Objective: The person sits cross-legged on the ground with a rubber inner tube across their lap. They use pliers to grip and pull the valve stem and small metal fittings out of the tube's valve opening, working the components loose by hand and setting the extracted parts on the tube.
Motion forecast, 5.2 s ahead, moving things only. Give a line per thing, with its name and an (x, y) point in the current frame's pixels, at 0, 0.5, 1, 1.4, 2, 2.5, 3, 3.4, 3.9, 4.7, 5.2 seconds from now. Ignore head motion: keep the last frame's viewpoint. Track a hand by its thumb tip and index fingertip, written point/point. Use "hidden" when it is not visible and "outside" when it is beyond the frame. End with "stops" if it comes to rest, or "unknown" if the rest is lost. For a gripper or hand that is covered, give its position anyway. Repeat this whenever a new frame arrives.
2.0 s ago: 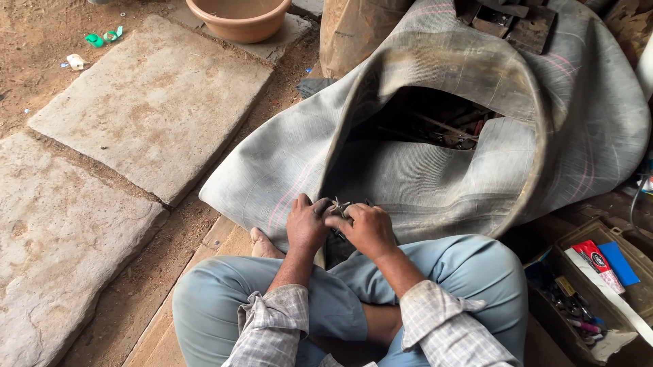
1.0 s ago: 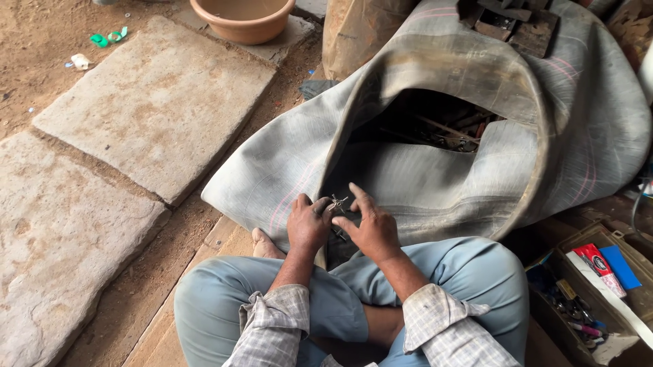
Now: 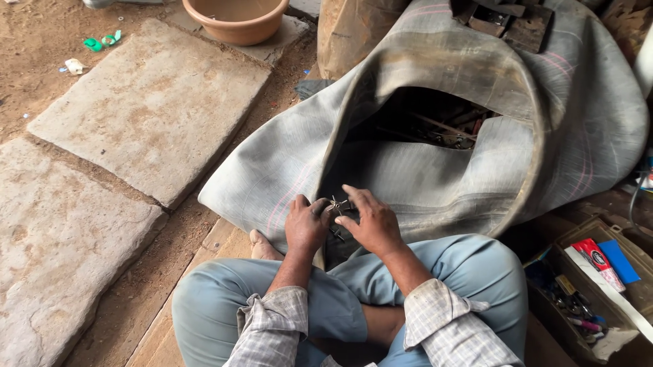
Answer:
right hand: (335, 218)/(347, 190) (333, 218)/(346, 191) (334, 219)/(336, 195) (339, 220)/(340, 195) (333, 212)/(349, 213) (331, 210)/(346, 213) (334, 209)/(350, 219) (336, 224)/(342, 195) (334, 209)/(350, 216) (330, 215)/(356, 220) (330, 211)/(347, 221)

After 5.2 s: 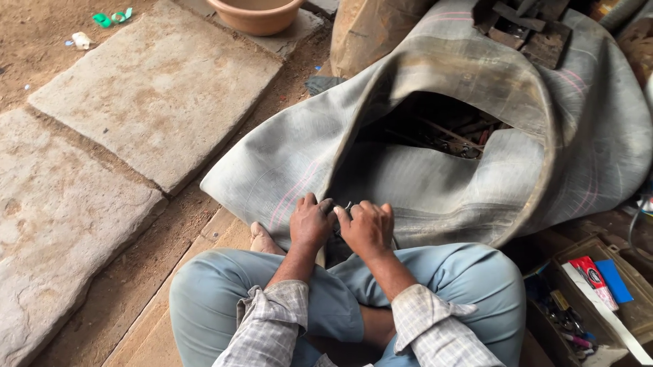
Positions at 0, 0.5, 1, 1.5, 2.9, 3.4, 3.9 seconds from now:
small metal valve fitting with wire-like prongs: (342, 208) (341, 212) (335, 209) (336, 207) (343, 199) (344, 203) (353, 219)
left hand: (334, 213)/(331, 202) (334, 212)/(332, 203) (329, 210)/(327, 209) (330, 210)/(326, 210) (334, 189)/(343, 213) (338, 190)/(333, 205) (346, 222)/(352, 206)
right hand: (337, 207)/(353, 219) (343, 228)/(347, 203) (339, 223)/(356, 211) (334, 215)/(351, 209) (349, 205)/(347, 200) (347, 201)/(334, 214) (361, 204)/(349, 225)

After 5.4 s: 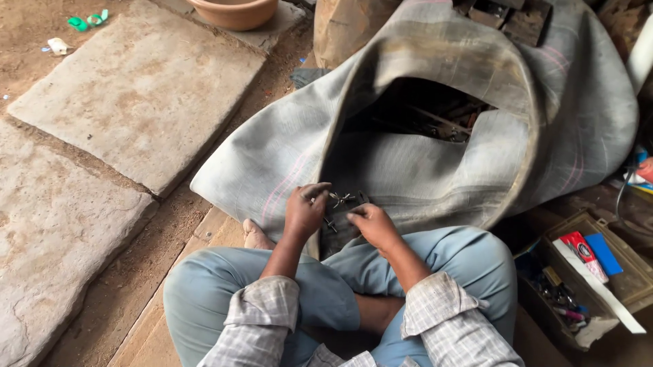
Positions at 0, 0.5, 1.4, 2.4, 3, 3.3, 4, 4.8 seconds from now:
left hand: (326, 193)/(328, 185) (333, 205)/(332, 211) (337, 212)/(337, 212) (338, 214)/(341, 217) (331, 198)/(328, 203) (330, 198)/(330, 194) (329, 198)/(327, 197) (334, 184)/(331, 186)
right hand: (349, 215)/(348, 213) (348, 197)/(345, 204) (348, 193)/(344, 187) (340, 202)/(334, 192) (347, 198)/(344, 199) (355, 195)/(350, 190) (346, 199)/(342, 201) (340, 204)/(339, 207)

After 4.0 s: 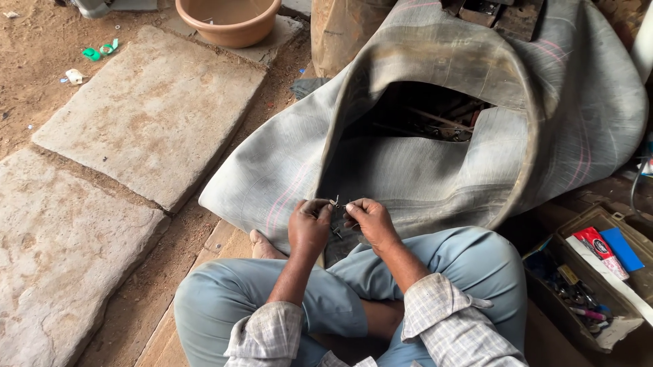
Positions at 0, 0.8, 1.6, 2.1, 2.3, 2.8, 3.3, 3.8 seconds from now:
left hand: (330, 206)/(328, 205) (335, 192)/(332, 194) (335, 211)/(331, 216) (332, 210)/(330, 212) (334, 214)/(334, 215) stops
right hand: (349, 206)/(345, 208) (342, 211)/(341, 215) (346, 207)/(345, 209) (347, 201)/(343, 200) stops

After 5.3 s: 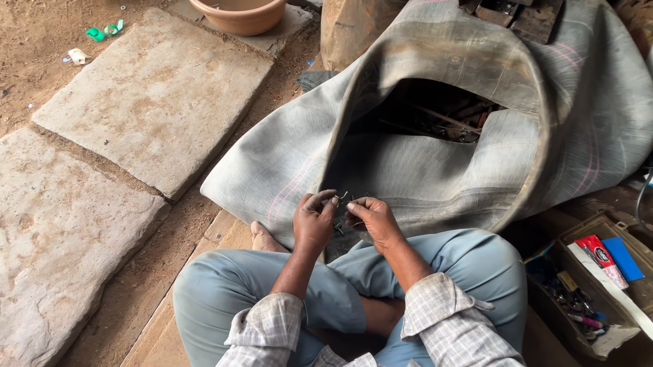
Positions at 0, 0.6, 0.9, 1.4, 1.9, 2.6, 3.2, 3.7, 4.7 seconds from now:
left hand: (335, 199)/(333, 193) (338, 207)/(336, 206) (334, 197)/(332, 196) (343, 211)/(340, 211) (336, 196)/(334, 196) (332, 198)/(330, 198) (334, 198)/(331, 198) stops

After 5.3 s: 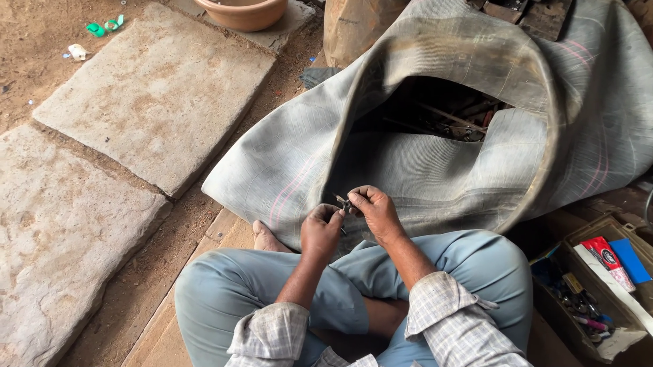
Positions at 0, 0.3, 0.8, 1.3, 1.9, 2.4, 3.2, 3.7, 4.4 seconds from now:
left hand: (341, 210)/(337, 216) (330, 197)/(327, 196) (344, 211)/(341, 214) (337, 205)/(335, 210) (331, 193)/(327, 196) (332, 204)/(330, 208) (346, 208)/(346, 201) stops
right hand: (352, 194)/(349, 196) (351, 198)/(350, 205) (355, 194)/(350, 191) (350, 196)/(347, 199) (349, 201)/(346, 209) (348, 197)/(345, 203) (357, 198)/(340, 229) (360, 204)/(347, 224) (360, 215)/(350, 189)

